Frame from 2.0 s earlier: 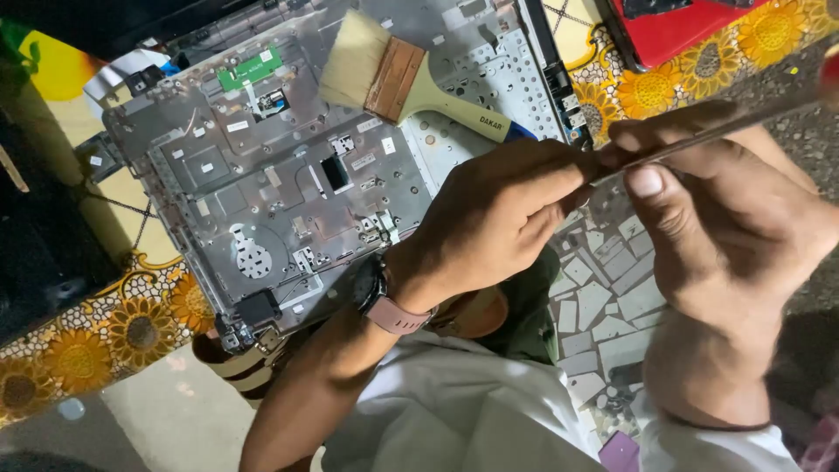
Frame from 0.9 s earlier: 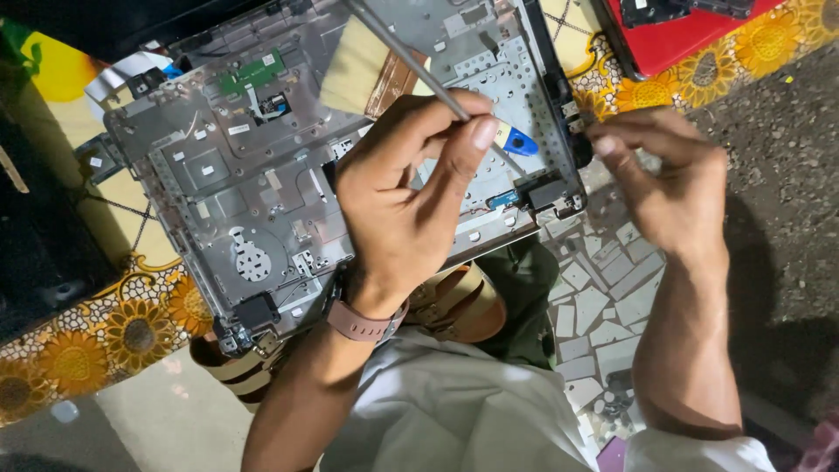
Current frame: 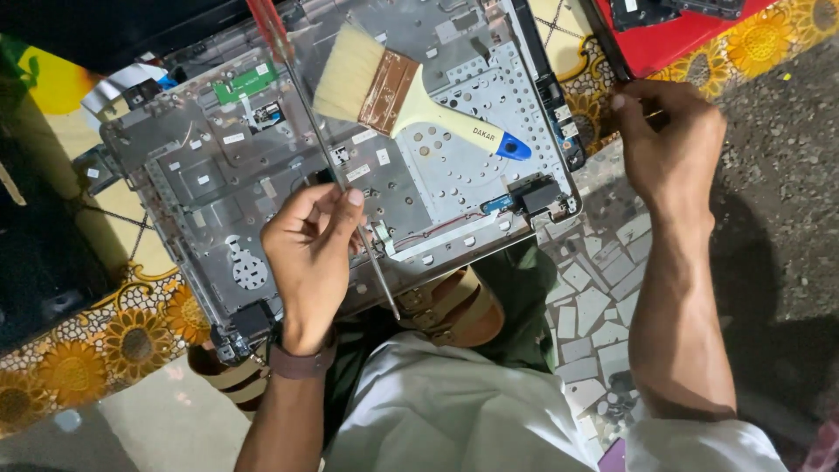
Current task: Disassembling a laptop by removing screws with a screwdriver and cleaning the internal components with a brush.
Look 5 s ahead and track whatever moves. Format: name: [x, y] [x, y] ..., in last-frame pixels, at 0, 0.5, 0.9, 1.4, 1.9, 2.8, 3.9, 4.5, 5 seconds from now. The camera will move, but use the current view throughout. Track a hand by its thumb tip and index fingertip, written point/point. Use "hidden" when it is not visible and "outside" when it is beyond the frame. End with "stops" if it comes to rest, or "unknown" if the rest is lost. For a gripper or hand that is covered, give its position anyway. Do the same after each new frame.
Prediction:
long red-handled screwdriver: [315, 125] [327, 130] [330, 136] [338, 112] stops
cream paintbrush with blue tip: [412, 101] [412, 101] [412, 101] [412, 101] [412, 101] [656, 195] [594, 212] [588, 212] [610, 199]
small black laptop speaker: [540, 197] [548, 198] [550, 187] [489, 194] [479, 213] [476, 205] [463, 212] [454, 219] [472, 206]
left hand: [356, 198]/[353, 195] [346, 212]/[339, 210] [352, 214]/[339, 207] [490, 240]/[482, 180] [463, 228]/[480, 206] [468, 231]/[464, 196] [464, 231]/[461, 201] [471, 233]/[462, 202] [473, 231]/[465, 199]
right hand: [622, 99]/[622, 91] [536, 224]/[527, 192] [541, 210]/[530, 179] [479, 229]/[474, 173] [495, 160]/[517, 111] [807, 128]/[762, 119] [567, 199]/[571, 182] [588, 224]/[586, 203] [574, 226]/[580, 186]

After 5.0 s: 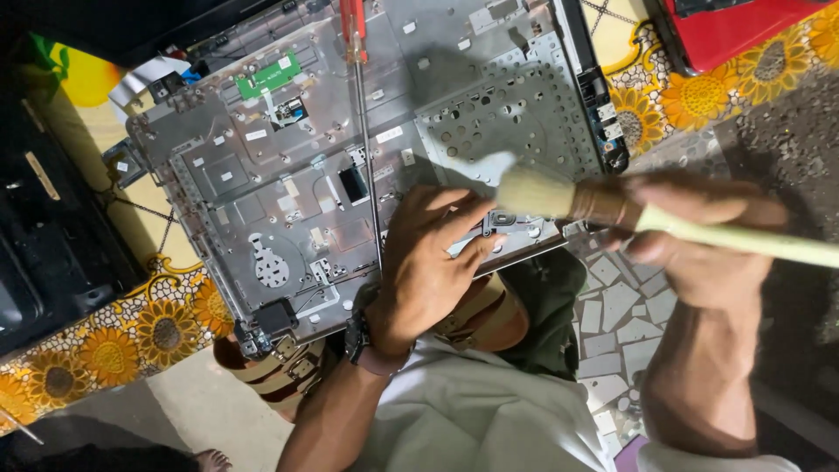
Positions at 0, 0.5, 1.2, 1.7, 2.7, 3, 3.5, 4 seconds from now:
cream paintbrush with blue tip: [655, 216] [672, 192] [664, 234] [624, 254] [687, 256] [632, 278] [613, 279] [665, 260]
small black laptop speaker: [498, 219] [498, 217] [501, 219] [481, 224] [498, 220] [501, 225] [481, 233] [513, 225]
right hand: [610, 238]/[619, 194] [652, 208]/[668, 179] [658, 228]/[681, 183] [620, 245]/[620, 202] [700, 225]/[692, 242] [604, 268]/[613, 257] [605, 278]/[614, 282] [671, 241]/[669, 231]

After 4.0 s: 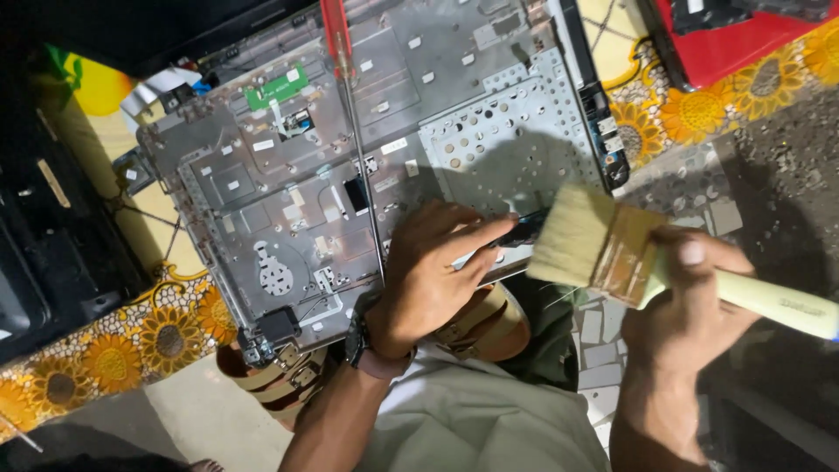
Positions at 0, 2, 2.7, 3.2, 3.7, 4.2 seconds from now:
cream paintbrush with blue tip: [669, 269] [709, 253] [667, 252] [733, 222] [804, 231] outside
small black laptop speaker: [518, 233] [517, 238] [507, 254] [513, 246] stops
left hand: [496, 244]/[510, 218] [507, 262]/[504, 229] [514, 279]/[510, 235] [521, 272]/[517, 232] [519, 261]/[523, 233] [514, 268]/[520, 241]
right hand: [674, 250]/[672, 240] [692, 266]/[708, 213] [657, 225]/[653, 210] [721, 180]/[729, 201] [831, 232]/[794, 205] outside/[838, 185]

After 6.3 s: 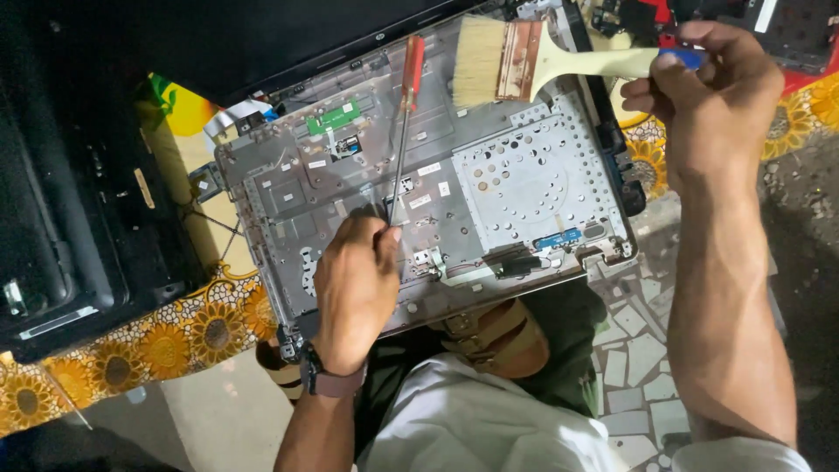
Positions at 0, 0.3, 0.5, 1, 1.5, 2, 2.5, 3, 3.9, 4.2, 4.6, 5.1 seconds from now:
long red-handled screwdriver: [402, 147] [396, 161] [399, 168] [762, 162] [786, 147] [759, 144] [770, 153] [784, 190] [751, 209] [785, 186] [787, 152] [772, 171]
cream paintbrush with blue tip: [557, 62] [532, 65] [520, 73] stops
left hand: [392, 230]/[385, 241] [373, 261]/[378, 266] [381, 303]/[397, 311] [559, 269]/[566, 260] [584, 236]/[608, 208] [577, 240]/[592, 223] [577, 239]/[588, 222] [571, 241]/[578, 237] [600, 236]/[596, 231] [586, 249]/[611, 223] [603, 248]/[612, 220] [609, 241]/[625, 220]
right hand: [664, 59]/[678, 36] [625, 59]/[631, 44] [605, 76]/[606, 56] [686, 212]/[675, 172] outside/[816, 111] [824, 107]/[763, 121] [784, 146]/[762, 99] [706, 197]/[719, 210] [659, 231]/[700, 209] [698, 215]/[683, 189] [686, 189]/[699, 154] [657, 209]/[678, 156]

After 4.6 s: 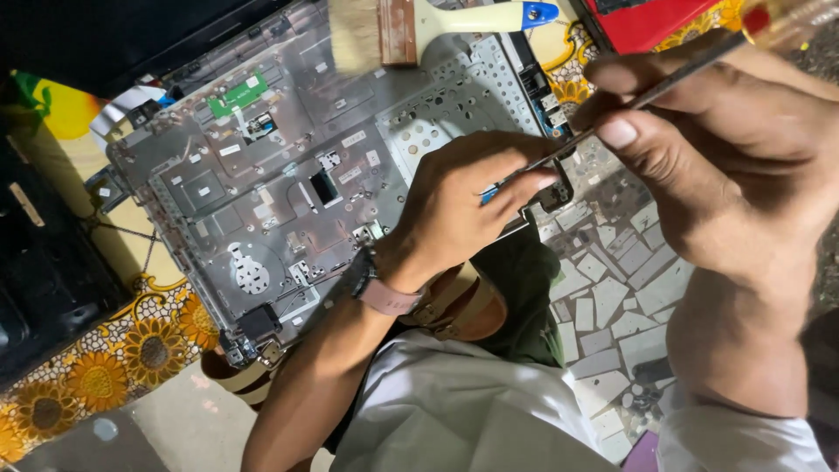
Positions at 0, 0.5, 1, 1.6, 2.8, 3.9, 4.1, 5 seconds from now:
long red-handled screwdriver: [695, 66] [683, 86] [538, 84] [561, 138] [218, 72] [586, 83] [656, 37] [621, 57]
left hand: [540, 195]/[544, 166] [541, 186]/[554, 162] [529, 174]/[523, 154] [514, 175]/[524, 160] [409, 169]/[412, 166] [492, 186]/[496, 178] [489, 198]/[503, 176] [482, 197]/[501, 173]
right hand: [600, 116]/[608, 76] [574, 141]/[586, 80] [520, 204]/[521, 172] [511, 190]/[517, 185] [572, 87]/[572, 77] [512, 148]/[533, 142] [580, 91]/[574, 116] [538, 138]/[520, 124]

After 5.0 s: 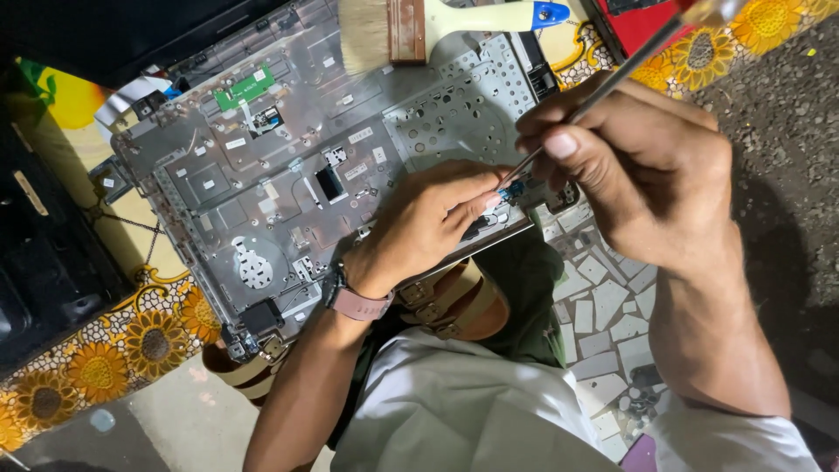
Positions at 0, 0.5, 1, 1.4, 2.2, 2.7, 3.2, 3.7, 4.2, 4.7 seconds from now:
long red-handled screwdriver: [636, 60] [613, 167] [641, 119] [635, 102] [576, 104] [571, 125] [339, 94] [108, 96] [211, 126] [238, 112]
left hand: [490, 198]/[509, 174] [493, 207]/[501, 202] [505, 209]/[512, 197] [508, 204]/[517, 198] [509, 193]/[505, 177] [493, 192]/[514, 169] [461, 175]/[473, 163] [363, 175]/[377, 164] [378, 206]/[389, 209] [390, 208]/[396, 219]
right hand: [551, 139]/[533, 125] [537, 191]/[591, 249] [549, 174]/[569, 142] [550, 168]/[547, 135] [522, 167]/[535, 146] [532, 177]/[519, 143] [483, 210]/[480, 191] [552, 121]/[542, 111] [594, 72]/[600, 53] [619, 67]/[614, 57]

